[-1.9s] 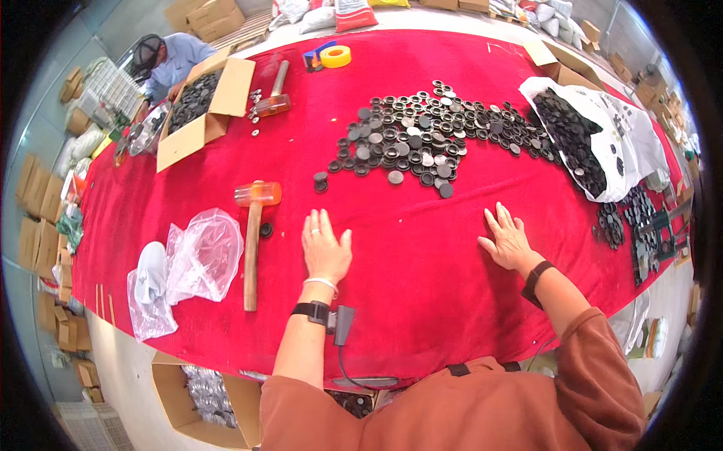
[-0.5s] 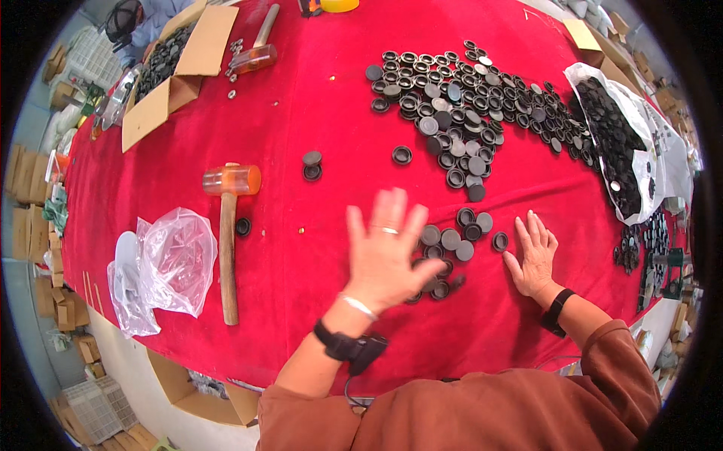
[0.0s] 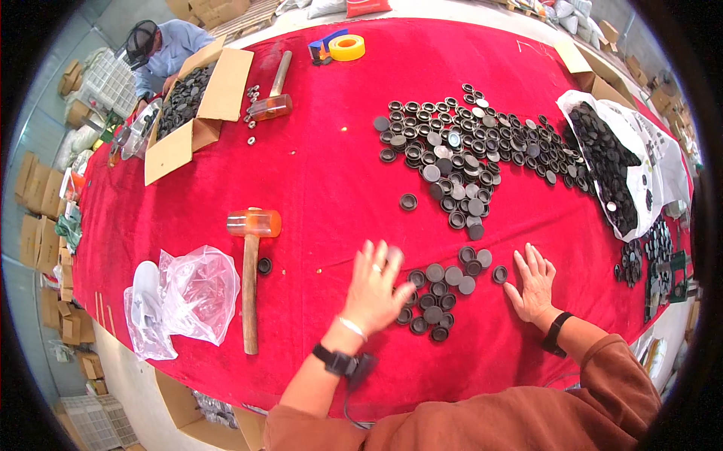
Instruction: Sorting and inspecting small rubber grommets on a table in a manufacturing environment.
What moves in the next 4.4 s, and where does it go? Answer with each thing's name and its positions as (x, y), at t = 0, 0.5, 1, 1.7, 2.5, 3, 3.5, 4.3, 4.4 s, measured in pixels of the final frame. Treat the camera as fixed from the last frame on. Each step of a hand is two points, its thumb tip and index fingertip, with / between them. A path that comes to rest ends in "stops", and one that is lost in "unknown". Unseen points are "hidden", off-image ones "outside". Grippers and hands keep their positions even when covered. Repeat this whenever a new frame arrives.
black rubber grommet: (264, 266) (264, 260) (280, 270) (397, 289) (405, 322) stops
black rubber grommet: (472, 268) (472, 268) (472, 268) (472, 268) (472, 268) (472, 268) (473, 282) (475, 302) (472, 318)
left hand: (406, 284)/(396, 251) (282, 274)/(268, 260) (286, 273)/(277, 268) (434, 319)/(422, 284) (366, 325)/(340, 305) (361, 321)/(335, 304) (363, 321)/(338, 303) (357, 321)/(333, 304) (356, 321)/(333, 304)
right hand: (508, 288)/(519, 254) (509, 287)/(520, 252) (510, 287)/(520, 252) (504, 281)/(516, 249) (499, 277)/(511, 245) (434, 330)/(432, 315) (470, 273)/(474, 262) (475, 314)/(480, 304) (477, 329)/(483, 322)

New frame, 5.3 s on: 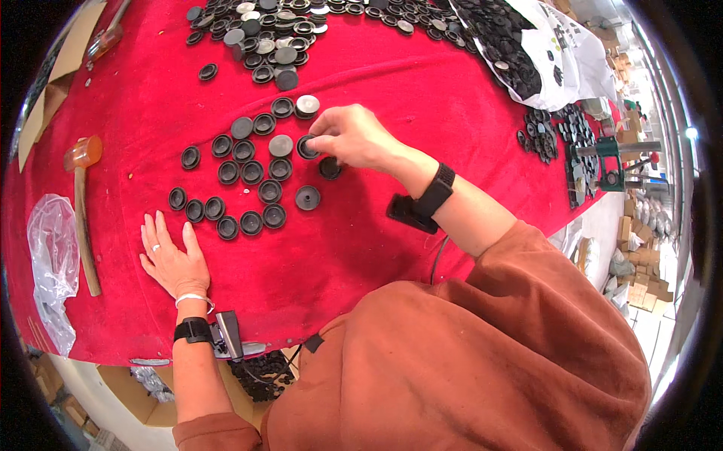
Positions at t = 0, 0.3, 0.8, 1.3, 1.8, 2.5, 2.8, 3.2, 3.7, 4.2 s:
black disc with centre stem: (307, 198) (307, 198) (426, 136) (506, 131) stops
black disc with centre stem: (307, 105) (307, 105) (307, 105) (307, 105) (307, 105) (306, 106) (315, 97) (318, 111) (326, 106) (494, 119)
right hand: (309, 146)/(316, 138) (316, 160)/(325, 146) (425, 144)/(429, 133) (253, 135)/(249, 127) (256, 134)/(262, 123) (314, 114)/(316, 100) (320, 102)/(319, 96) (320, 113)/(318, 94) (331, 95)/(315, 102) (404, 106)/(411, 83)

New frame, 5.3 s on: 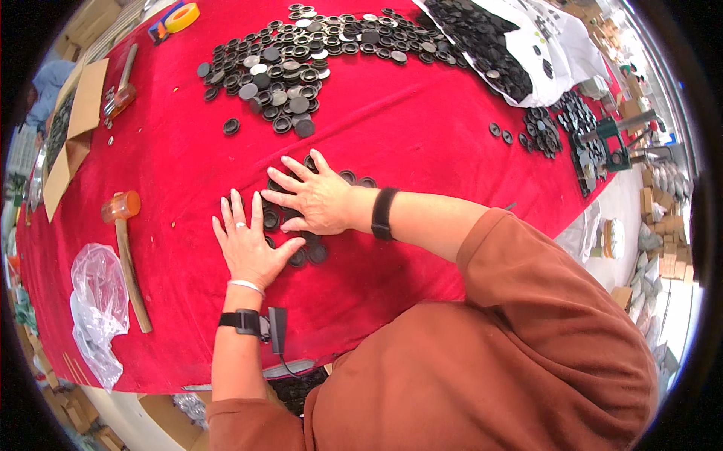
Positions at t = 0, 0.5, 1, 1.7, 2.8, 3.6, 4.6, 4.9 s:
black rubber grommet: (232, 126) (232, 126) (232, 126) (232, 126) (252, 143) (277, 184) stops
black rubber grommet: hidden hidden (282, 125) (292, 188) (297, 186) (297, 186) hidden hidden
black rubber grommet: hidden (307, 126) (324, 127) (346, 129) hidden hidden hidden hidden
black rubber grommet: hidden hidden hidden hidden hidden (275, 100) (290, 174) (280, 175)
left hand: (296, 240)/(255, 193) (383, 216)/(347, 171) (284, 133)/(274, 121) (295, 202)/(288, 185) (252, 157)/(246, 142) (266, 131)/(256, 104) (292, 185)/(286, 163) (273, 176)/(274, 173)
right hand: (286, 229)/(266, 192) (374, 205)/(368, 172) (346, 157)/(340, 153) (345, 117)/(350, 133) (330, 173)/(319, 174) (306, 142)/(309, 130) (326, 151)/(325, 133) (304, 142)/(310, 124)

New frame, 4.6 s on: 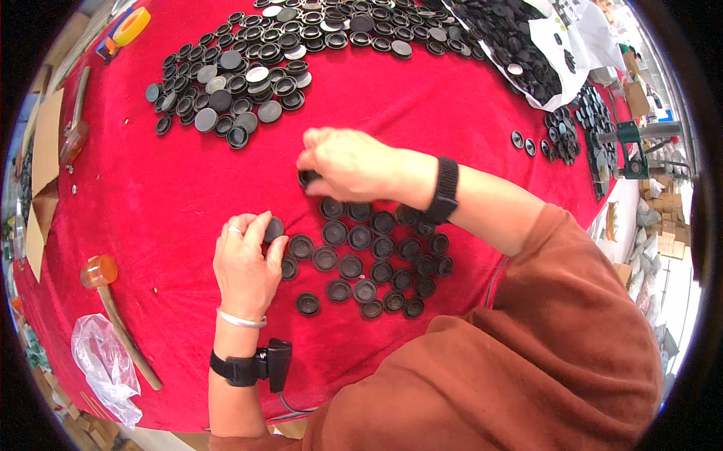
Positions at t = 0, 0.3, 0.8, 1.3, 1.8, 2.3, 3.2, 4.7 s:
black rubber grommet: (272, 230) (260, 232) (270, 257) (270, 257) (270, 257) (270, 257) (270, 257) hidden
black rubber grommet: (237, 136) (237, 136) (233, 138) (230, 139) (278, 212) stops
dark grey rubber cap: (206, 120) (206, 120) (206, 120) (206, 120) (206, 120) (198, 127) (233, 125) (272, 398)
left hand: (277, 237)/(266, 212) (253, 231)/(254, 222) (228, 168)/(218, 151) (232, 151)/(227, 142) (254, 216)/(249, 194) (200, 135)/(196, 124) (224, 157)/(221, 146) (240, 382)/(252, 358)
right hand: (314, 188)/(310, 164) (285, 182)/(289, 155) (257, 145)/(258, 127) (336, 154)/(339, 147) (308, 154)/(312, 145) (256, 118)/(256, 110) (235, 141)/(232, 112) (314, 377)/(286, 371)

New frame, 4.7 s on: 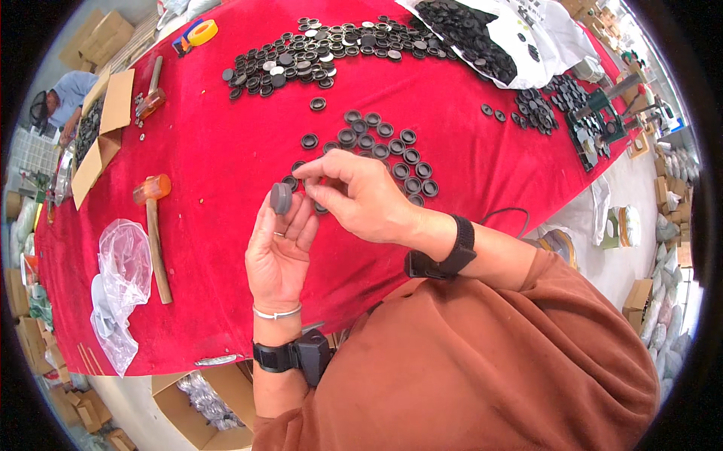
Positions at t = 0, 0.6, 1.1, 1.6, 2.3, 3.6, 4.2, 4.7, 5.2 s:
dark grey rubber cap: (281, 198) (279, 231) (293, 234) (273, 232) (274, 238) (95, 263) (75, 249) (67, 225) (54, 199)
left hand: (259, 213)/(275, 189) (243, 236)/(266, 226) (277, 239)/(294, 222) (253, 238)/(275, 224) (255, 243)/(277, 227) (100, 272)/(101, 251) (76, 258)/(80, 239) (67, 235)/(73, 219) (52, 211)/(59, 196)
right hand: (315, 187)/(298, 173) (286, 236)/(279, 216) (299, 235)/(290, 217) (339, 238)/(335, 197) (310, 279)/(297, 223) (330, 244)/(321, 228) (262, 202)/(252, 182) (248, 178)/(253, 145) (244, 184)/(250, 147)

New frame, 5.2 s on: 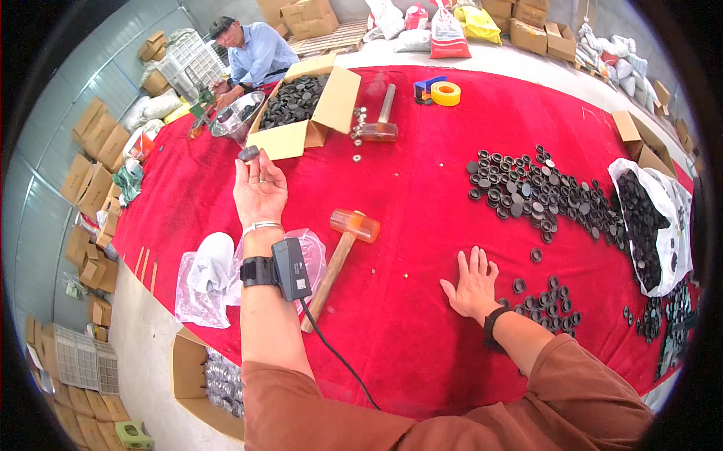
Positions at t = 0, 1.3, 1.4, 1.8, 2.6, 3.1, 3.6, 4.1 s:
dark grey rubber cap: (249, 153) (240, 109) (243, 110) (253, 107) (262, 107) (260, 116) (260, 121) (266, 127)
left hand: (235, 160)/(252, 151) (228, 115)/(244, 110) (230, 116)/(245, 110) (239, 113)/(255, 108) (253, 112)/(261, 107) (249, 120)/(261, 114) (248, 125)/(261, 120) (253, 129)/(261, 124)

